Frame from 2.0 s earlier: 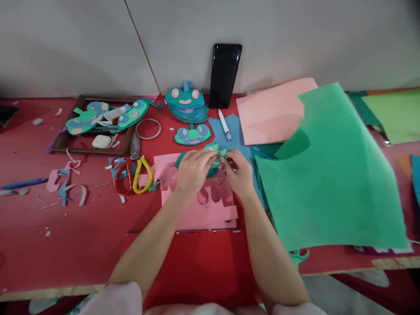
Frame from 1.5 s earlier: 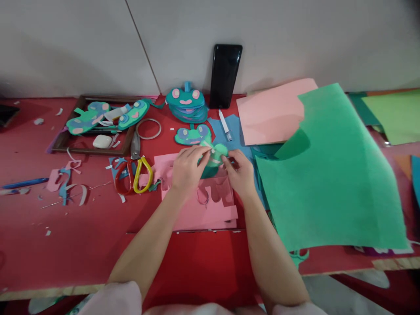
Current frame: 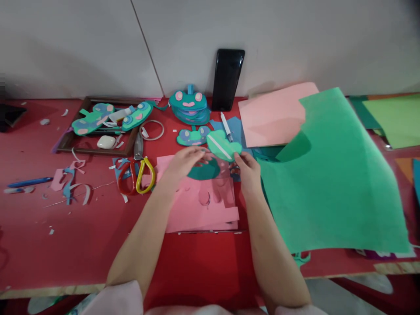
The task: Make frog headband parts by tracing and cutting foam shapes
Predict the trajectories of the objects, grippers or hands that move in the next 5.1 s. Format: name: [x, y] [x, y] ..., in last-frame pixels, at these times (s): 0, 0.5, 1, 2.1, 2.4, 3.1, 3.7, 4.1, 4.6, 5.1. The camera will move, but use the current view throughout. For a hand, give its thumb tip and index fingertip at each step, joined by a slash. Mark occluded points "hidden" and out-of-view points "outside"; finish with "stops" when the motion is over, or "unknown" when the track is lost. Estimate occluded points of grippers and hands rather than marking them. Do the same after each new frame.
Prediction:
light green foam frog cutout: [224, 146] [213, 147] [210, 145] [218, 147] [229, 150] [232, 150] [218, 150] [214, 150] [208, 147] [207, 147]
white tape backing strip: [220, 148] [211, 150] [207, 147] [215, 150] [227, 153] [230, 153] [217, 154] [214, 153] [208, 150] [206, 149]
left hand: [203, 150]/[207, 152] [209, 150]/[207, 154] [206, 148]/[203, 151] [198, 142]/[197, 152] [209, 151]/[206, 154] [212, 154]/[210, 154] [211, 151]/[206, 156] [205, 150]/[200, 154] [199, 145]/[197, 148] [197, 143]/[196, 146]
right hand: [235, 153]/[234, 156] [231, 155]/[231, 158] [231, 154]/[229, 156] [236, 152]/[234, 157] [249, 148]/[243, 154] [235, 152]/[235, 155] [236, 152]/[236, 160] [236, 152]/[233, 156] [231, 155]/[227, 159] [229, 157]/[225, 161]

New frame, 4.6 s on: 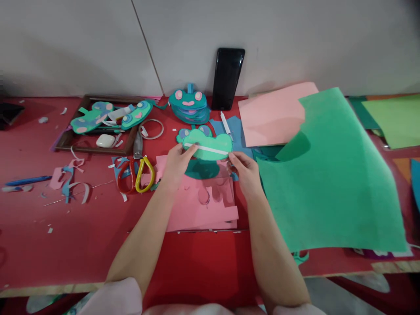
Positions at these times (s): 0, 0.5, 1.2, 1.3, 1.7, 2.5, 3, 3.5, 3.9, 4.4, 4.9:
light green foam frog cutout: [207, 146] [206, 146] [224, 140] [230, 147] stops
white tape backing strip: [207, 149] [206, 148] [219, 143] hidden hidden hidden hidden hidden hidden hidden hidden
left hand: [198, 144]/[197, 147] [196, 142]/[195, 145] [219, 157]/[221, 151] [222, 160]/[224, 153] [219, 158]/[222, 155] stops

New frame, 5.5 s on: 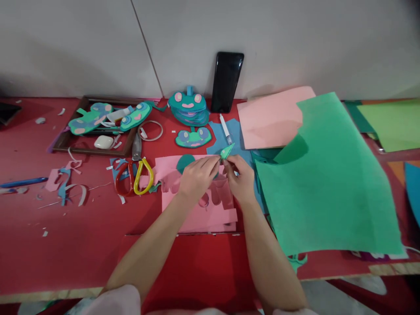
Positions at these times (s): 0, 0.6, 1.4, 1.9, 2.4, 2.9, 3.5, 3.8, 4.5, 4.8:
light green foam frog cutout: [227, 151] [220, 147] [225, 143] [229, 146] [230, 145] [233, 146] [216, 148] [217, 149] [227, 144] [222, 148]
white tape backing strip: hidden [211, 150] [161, 129] [134, 127] [139, 137] [143, 149] stops
left hand: [218, 163]/[221, 159] [210, 156]/[213, 153] [149, 133]/[154, 132] [130, 139]/[130, 135] [114, 143]/[132, 136] [186, 136]/[194, 140] [200, 151]/[198, 153] [191, 143]/[192, 137] [205, 157]/[205, 150] [209, 160]/[212, 154]
right hand: [225, 162]/[221, 164] [226, 162]/[223, 164] [239, 156]/[236, 158] [238, 155]/[236, 157] [238, 154]/[239, 155] [257, 156]/[256, 157] [238, 153]/[233, 157] [239, 154]/[240, 156] [249, 151]/[248, 153] [241, 153]/[242, 155]

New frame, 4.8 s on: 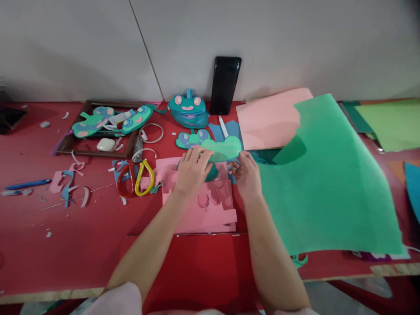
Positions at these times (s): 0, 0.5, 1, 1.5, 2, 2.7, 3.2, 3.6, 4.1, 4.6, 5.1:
light green foam frog cutout: [221, 150] [209, 138] [218, 149] [234, 144] [235, 144] [249, 141] [220, 162] [210, 167] [201, 193] [200, 199] [200, 197]
dark green foam frog cutout: [208, 172] [208, 172] [208, 172] [208, 172] [198, 170] [205, 149] [208, 147] [212, 150] [197, 178] [196, 182] [195, 181]
left hand: [209, 161]/[212, 155] [201, 151]/[199, 151] [219, 163]/[215, 155] [184, 153]/[181, 151] [184, 167]/[180, 164] [192, 147]/[195, 148] [199, 149]/[202, 149] [200, 150]/[202, 148] [203, 153]/[207, 156] [204, 161]/[199, 165] [141, 134]/[151, 135]
right hand: [240, 154]/[241, 156] [237, 155]/[234, 155] [235, 154]/[235, 154] [246, 153]/[248, 153] [247, 152]/[249, 153] [265, 150]/[261, 154] [240, 159]/[240, 162] [229, 162]/[228, 160] [215, 178]/[216, 177] [212, 183]/[212, 183] [213, 182]/[214, 181]

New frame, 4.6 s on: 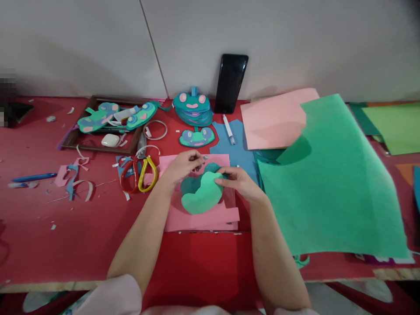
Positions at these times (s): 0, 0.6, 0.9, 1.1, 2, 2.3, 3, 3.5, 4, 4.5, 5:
light green foam frog cutout: [203, 196] [203, 194] [217, 165] [222, 158] [215, 165] [220, 157] [223, 155] stops
dark green foam frog cutout: [199, 179] [199, 178] [217, 148] [220, 142] [218, 148] [220, 146] [222, 146] stops
left hand: [208, 159]/[203, 163] [146, 131]/[155, 131] [176, 134]/[188, 136] [192, 138]/[207, 144] unknown
right hand: [216, 181]/[216, 180] [217, 179]/[217, 179] [233, 159]/[234, 159] [238, 155]/[238, 156] [232, 159]/[233, 158] [237, 156]/[237, 156] stops

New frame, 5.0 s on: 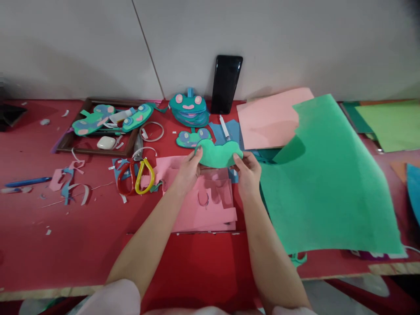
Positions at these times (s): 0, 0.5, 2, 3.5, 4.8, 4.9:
light green foam frog cutout: [219, 155] [219, 156] [214, 153] [217, 163] [214, 167] [214, 167]
dark green foam frog cutout: [219, 147] [219, 148] [213, 147] [217, 153] [214, 158] [214, 158]
left hand: [201, 147]/[209, 146] [212, 155]/[211, 152] [210, 153]/[205, 154] [208, 152]/[205, 160] [211, 160]/[207, 160] [213, 161]/[210, 158]
right hand: [235, 154]/[236, 157] [235, 154]/[237, 157] [230, 155]/[233, 153] [227, 156]/[232, 165] [218, 162]/[220, 165] [219, 162]/[220, 165]

